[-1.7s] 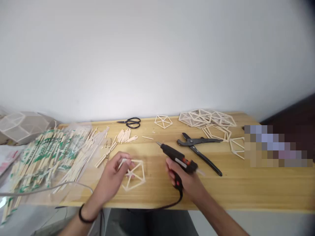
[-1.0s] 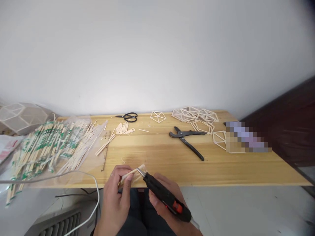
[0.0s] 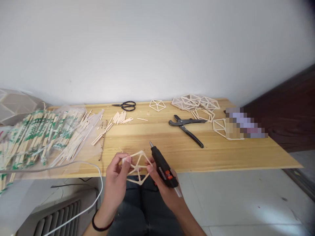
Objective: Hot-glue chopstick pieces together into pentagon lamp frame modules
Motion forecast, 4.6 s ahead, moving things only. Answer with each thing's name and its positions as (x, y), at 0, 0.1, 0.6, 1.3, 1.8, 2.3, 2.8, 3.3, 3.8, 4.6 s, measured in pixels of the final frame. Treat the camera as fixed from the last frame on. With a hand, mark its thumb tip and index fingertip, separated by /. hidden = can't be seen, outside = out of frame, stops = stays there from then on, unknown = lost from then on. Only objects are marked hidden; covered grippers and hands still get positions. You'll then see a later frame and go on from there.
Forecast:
black hot glue gun: (163, 167) (165, 165) (170, 162) (170, 155) (166, 150) stops
pentagon chopstick frame: (137, 168) (139, 170) (147, 178) (146, 168) (143, 163) (144, 161) (143, 160) (142, 149) stops
left hand: (130, 157)/(131, 161) (131, 156)/(132, 160) (127, 156)/(128, 164) (119, 152)/(121, 156) (121, 151)/(123, 154) (124, 153)/(125, 153) (122, 153)/(123, 154) (124, 154)/(122, 155) (123, 154)/(123, 154) (120, 153)/(123, 151)
right hand: (149, 165)/(150, 169) (148, 163)/(153, 173) (151, 165)/(162, 172) (154, 157)/(160, 163) (150, 153)/(157, 158) (152, 152)/(158, 156) (153, 151)/(158, 155) stops

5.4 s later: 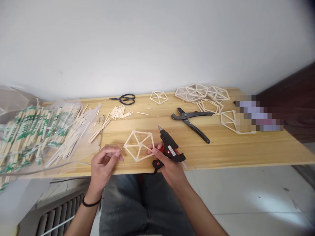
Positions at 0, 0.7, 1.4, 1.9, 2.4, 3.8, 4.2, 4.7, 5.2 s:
black hot glue gun: (170, 146) (169, 147) (167, 148) (175, 177) (160, 171) (156, 170) (168, 172) (159, 171) (165, 174)
left hand: (119, 152)/(120, 152) (119, 152)/(118, 153) (134, 150)/(134, 157) (133, 153)/(133, 157) (132, 154)/(133, 160) (132, 155)/(134, 159) (132, 154)/(135, 156) (132, 154)/(133, 158) (132, 154)/(135, 154)
right hand: (153, 148)/(157, 151) (153, 150)/(157, 150) (152, 150)/(153, 153) (157, 175)/(168, 185) (149, 169)/(161, 180) (147, 169)/(158, 181) (156, 169)/(167, 182) (150, 169)/(160, 180) (153, 172)/(165, 184)

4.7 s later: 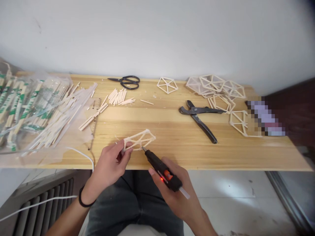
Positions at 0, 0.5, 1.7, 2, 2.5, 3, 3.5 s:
black hot glue gun: (162, 170) (169, 174) (155, 164) (155, 163) (155, 165) (155, 168) (154, 168)
pentagon chopstick frame: (139, 140) (140, 140) (136, 138) (135, 138) (131, 137) (128, 136) (127, 137)
left hand: (131, 148)/(132, 151) (131, 148)/(134, 148) (130, 148)/(132, 151) (130, 147)/(130, 151) (128, 146)/(126, 151) (125, 147)/(123, 152) (121, 146)/(120, 152)
right hand: (151, 166)/(162, 180) (155, 170)/(168, 186) (146, 164)/(148, 170) (145, 164)/(145, 168) (145, 166)/(146, 174) (146, 168)/(146, 178) (146, 173)/(143, 167)

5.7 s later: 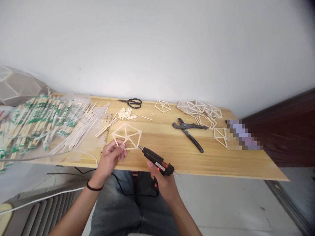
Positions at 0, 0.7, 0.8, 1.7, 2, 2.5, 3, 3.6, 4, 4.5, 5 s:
black hot glue gun: (157, 163) hidden hidden (171, 113) (167, 110) (167, 113) (165, 114) (163, 116) stops
pentagon chopstick frame: (127, 137) (128, 138) (128, 138) (145, 125) (148, 123) (151, 124) (145, 121) stops
left hand: (126, 144)/(126, 147) (127, 145)/(126, 148) (127, 145)/(127, 148) (141, 124)/(140, 117) (151, 116)/(148, 121) (152, 117)/(149, 124) (145, 112)/(146, 116) stops

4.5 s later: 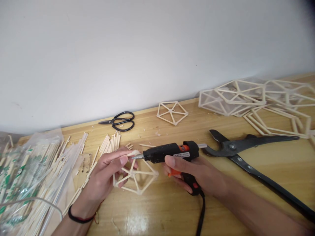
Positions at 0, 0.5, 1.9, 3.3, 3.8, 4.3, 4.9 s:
right hand: (164, 156)/(168, 176) (164, 155)/(171, 175) (165, 155)/(169, 174) (160, 160)/(167, 176) (158, 161)/(166, 174) (162, 159)/(167, 173) (156, 161)/(163, 172)

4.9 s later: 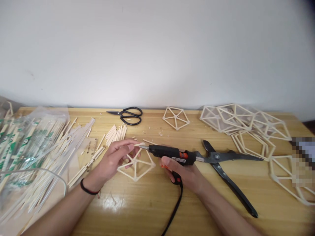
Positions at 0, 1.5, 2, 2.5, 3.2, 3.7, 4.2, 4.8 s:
black hot glue gun: (172, 156) (176, 151) (172, 153) (176, 150) (173, 159) (167, 160) (171, 158) (169, 159)
pentagon chopstick frame: (136, 162) (137, 160) (136, 161) (136, 161) (134, 169) stops
left hand: (138, 145)/(141, 148) (138, 142)/(141, 148) (139, 144)/(139, 150) (139, 144)/(141, 148) (140, 148)/(139, 150) (138, 150)/(138, 153) stops
right hand: (161, 156)/(161, 165) (169, 150)/(164, 163) (164, 153)/(163, 166) (171, 145)/(166, 160) (171, 161)/(169, 173) (170, 161)/(164, 177) (173, 158)/(167, 174) (171, 156)/(165, 172)

